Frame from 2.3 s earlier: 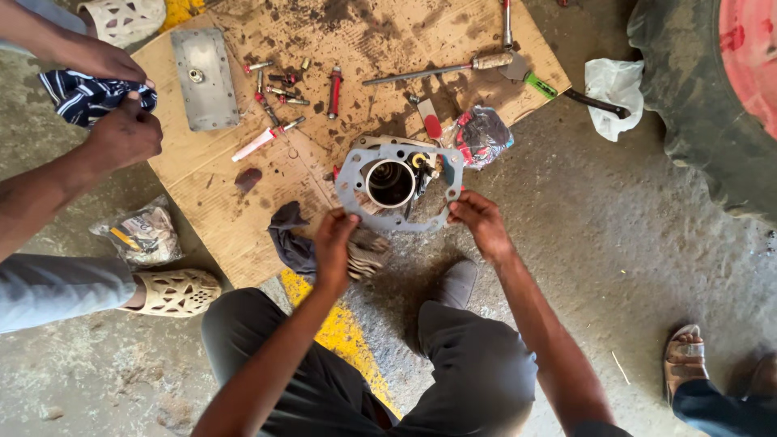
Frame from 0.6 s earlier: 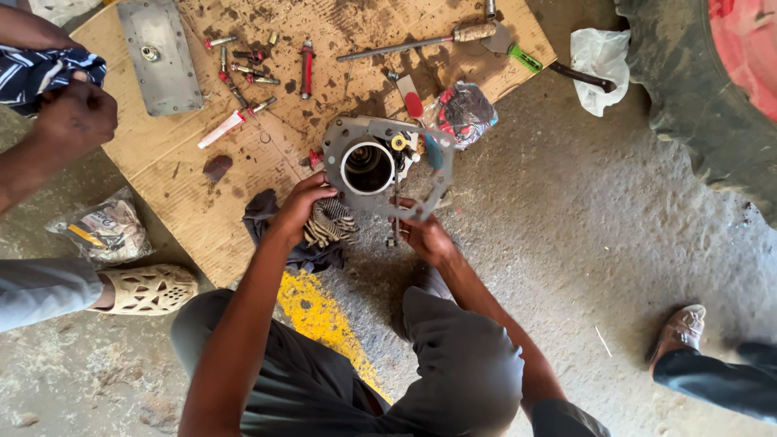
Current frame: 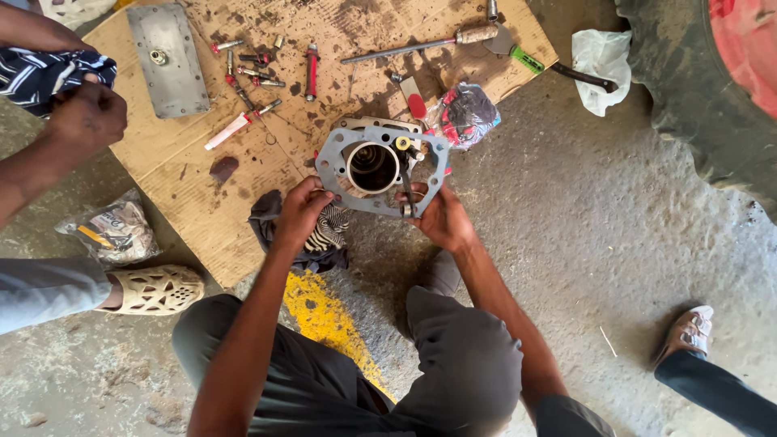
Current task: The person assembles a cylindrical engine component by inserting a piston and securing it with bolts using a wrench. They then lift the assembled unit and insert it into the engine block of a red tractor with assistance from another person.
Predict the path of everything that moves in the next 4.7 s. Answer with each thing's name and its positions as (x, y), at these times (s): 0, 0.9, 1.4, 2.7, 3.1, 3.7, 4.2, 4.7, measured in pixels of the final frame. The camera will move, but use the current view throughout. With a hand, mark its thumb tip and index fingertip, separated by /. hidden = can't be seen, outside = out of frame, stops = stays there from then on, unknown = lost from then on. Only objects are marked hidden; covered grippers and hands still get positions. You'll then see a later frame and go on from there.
grey gasket: (382, 170) (382, 158) (376, 147) (376, 147) (376, 147) (376, 144) stops
left hand: (333, 190)/(335, 188) (417, 226)/(409, 218) (418, 216)/(410, 214) (398, 120)/(378, 109) (311, 151)/(310, 143) (340, 143)/(328, 141) (341, 143)/(331, 144) (338, 136)/(332, 140)
right hand: (439, 176)/(412, 189) (422, 184)/(411, 175) (418, 172)/(419, 168) (402, 143)/(405, 122) (432, 146)/(433, 127) (413, 147)/(419, 120) (418, 146)/(427, 112) (420, 144)/(428, 111)

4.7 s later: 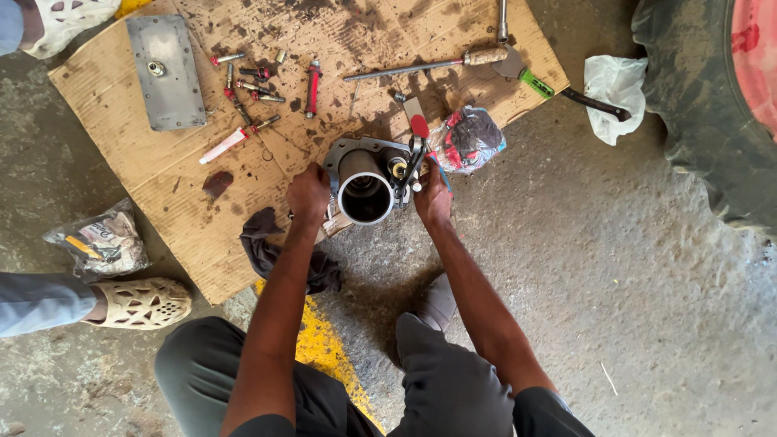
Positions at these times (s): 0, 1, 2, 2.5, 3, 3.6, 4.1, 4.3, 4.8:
grey gasket: (371, 171) (374, 172) (367, 177) (367, 177) (381, 178) (383, 148) (373, 127) (369, 133) (367, 122)
steel cylinder assembly with red base: (369, 183) (369, 183) (369, 183) (367, 182) (381, 152) (375, 122) (372, 101) (372, 109) (369, 102)
black and white striped rag: hidden hidden (427, 273) (506, 243) stops
left hand: (329, 161)/(323, 164) (330, 162)/(325, 165) (405, 282)/(410, 254) (385, 212)/(385, 168) (391, 157)/(391, 99) (401, 72)/(380, 31) (326, 12)/(330, 10) (254, 83)/(255, 79) (267, 86)/(266, 85)
right hand: (415, 173)/(425, 141) (419, 173)/(424, 143) (437, 244)/(421, 244) (432, 216)/(445, 187) (407, 111)/(406, 112) (394, 34)/(389, 46) (383, 28)/(386, 35) (389, 46)/(389, 34) (383, 28)/(382, 31)

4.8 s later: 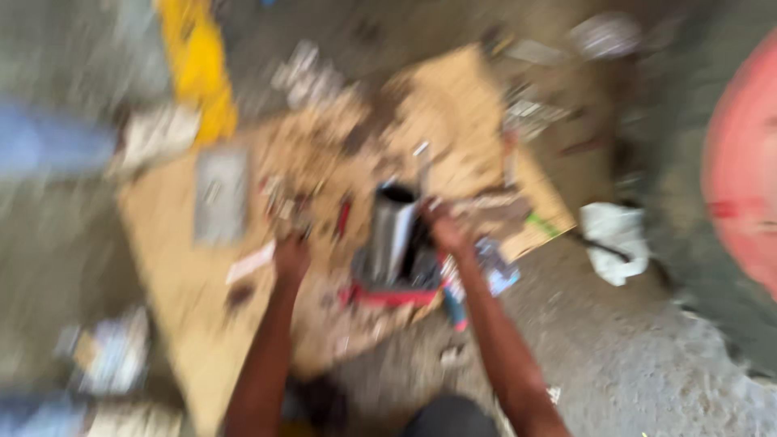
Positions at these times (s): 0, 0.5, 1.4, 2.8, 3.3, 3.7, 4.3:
left hand: (308, 228)/(306, 227) (390, 259)/(388, 277) (406, 318)/(406, 310) (394, 287)/(389, 287) (402, 285)/(394, 288) (398, 282)/(384, 288) (396, 278)/(386, 289)

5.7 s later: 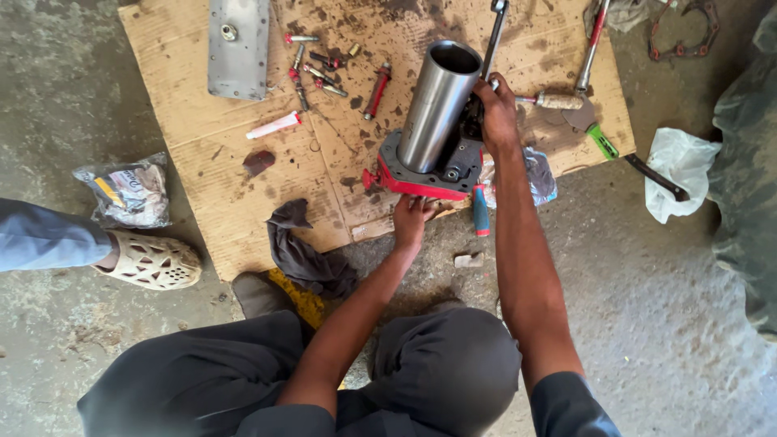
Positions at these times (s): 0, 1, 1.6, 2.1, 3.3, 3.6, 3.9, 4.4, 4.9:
dark bolt with red head: (324, 59) (324, 53) (386, 36) (449, 19) outside outside outside (366, 16) hidden
left hand: (424, 187)/(427, 179) (324, 47)/(316, 43) outside (455, 35)/(465, 36) outside outside outside (380, 3)/outside (283, 85)/(286, 76)
right hand: (470, 65)/(470, 65) (475, 74)/(473, 68) (473, 73)/(471, 58) (471, 75)/(471, 58) (472, 76)/(473, 61) (474, 76)/(474, 61) (473, 79)/(473, 64) (474, 79)/(473, 70) (474, 86)/(477, 64)

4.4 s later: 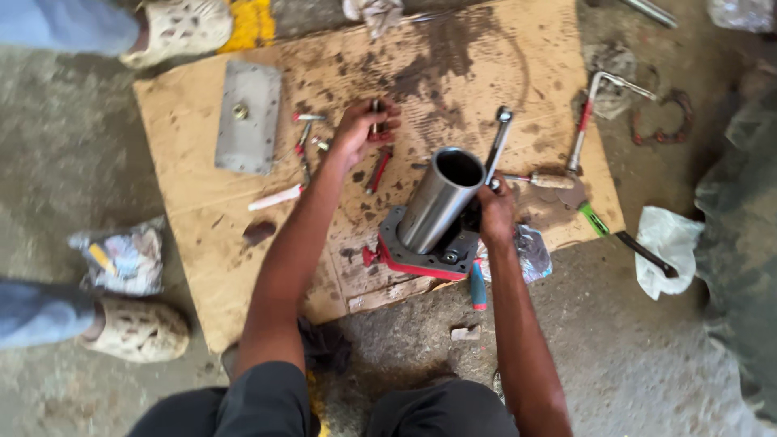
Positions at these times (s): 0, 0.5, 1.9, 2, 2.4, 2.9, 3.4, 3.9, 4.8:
dark bolt with red head: (375, 119) hidden (288, 184) stops
left hand: (388, 106)/(395, 98) (289, 168)/(293, 159) (431, 287)/(430, 278) (436, 279)/(435, 270) (429, 274)/(425, 267) (428, 255)/(401, 250) (437, 259)/(416, 251) (435, 255)/(412, 246) (432, 256)/(414, 255)

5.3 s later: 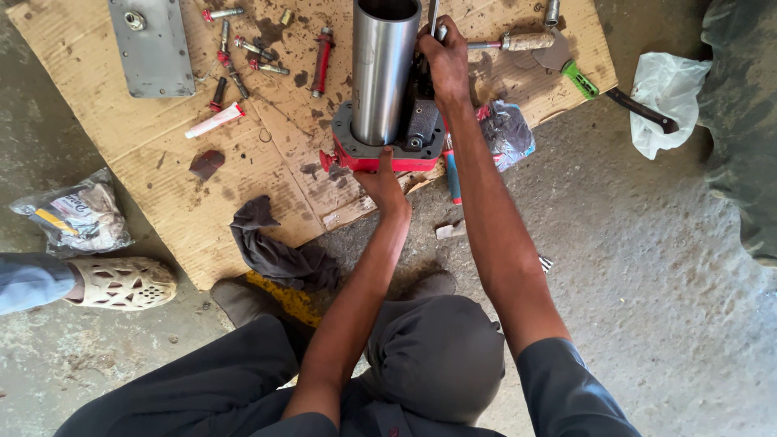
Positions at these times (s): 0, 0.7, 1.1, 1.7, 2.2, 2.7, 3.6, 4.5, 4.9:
grey gasket: (387, 131) (387, 132) (389, 132) (388, 130) (389, 129) (388, 125) (388, 136) (388, 152) (384, 157)
steel cylinder assembly with red base: (386, 87) (386, 88) (387, 87) (385, 86) (386, 85) (386, 81) (388, 96) (393, 128) (393, 147)
left hand: (385, 140)/(359, 145) (383, 142)/(361, 148) (381, 139)/(363, 149) (371, 136)/(362, 145) (372, 135)/(362, 144) (373, 128)/(360, 141) (392, 149)/(369, 150) (390, 164)/(376, 156) (388, 171)/(377, 166)
right hand: (416, 29)/(412, 15) (415, 31)/(413, 16) (417, 29)/(414, 12) (413, 27)/(413, 10) (416, 28)/(416, 16) (415, 18)/(413, 10) (421, 41)/(424, 21) (423, 82)/(426, 65) (422, 110)/(423, 97)

